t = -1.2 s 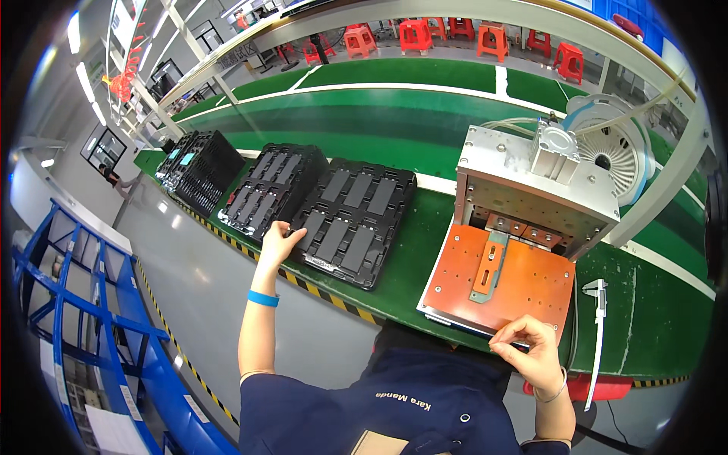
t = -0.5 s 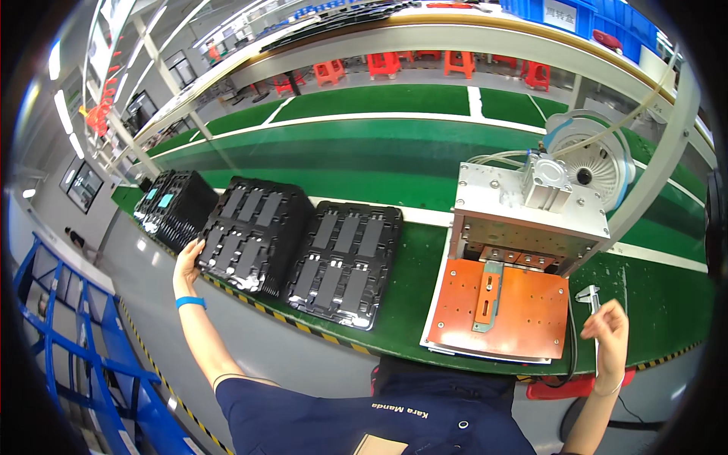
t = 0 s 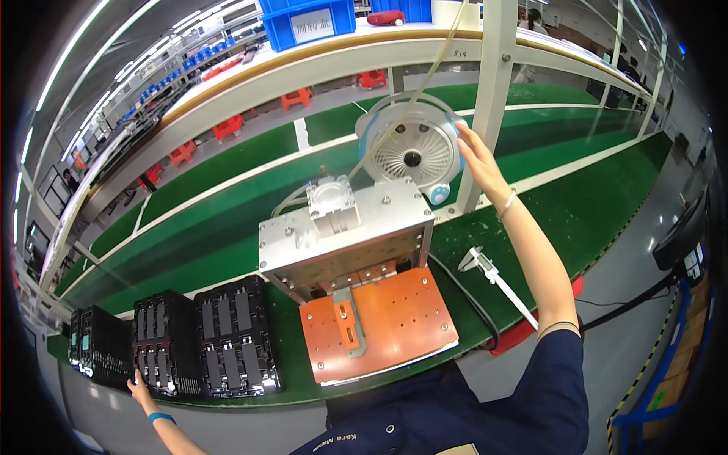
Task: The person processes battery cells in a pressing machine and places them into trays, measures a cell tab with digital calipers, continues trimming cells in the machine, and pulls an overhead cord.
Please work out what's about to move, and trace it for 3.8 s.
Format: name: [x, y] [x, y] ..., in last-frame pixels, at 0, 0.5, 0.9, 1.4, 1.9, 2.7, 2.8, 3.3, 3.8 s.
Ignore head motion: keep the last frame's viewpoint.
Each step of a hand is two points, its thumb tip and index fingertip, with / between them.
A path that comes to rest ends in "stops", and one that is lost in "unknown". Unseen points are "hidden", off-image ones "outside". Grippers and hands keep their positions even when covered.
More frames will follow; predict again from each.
left hand: [132, 367]/[127, 369] [282, 378]/[268, 364] [290, 377]/[278, 364] stops

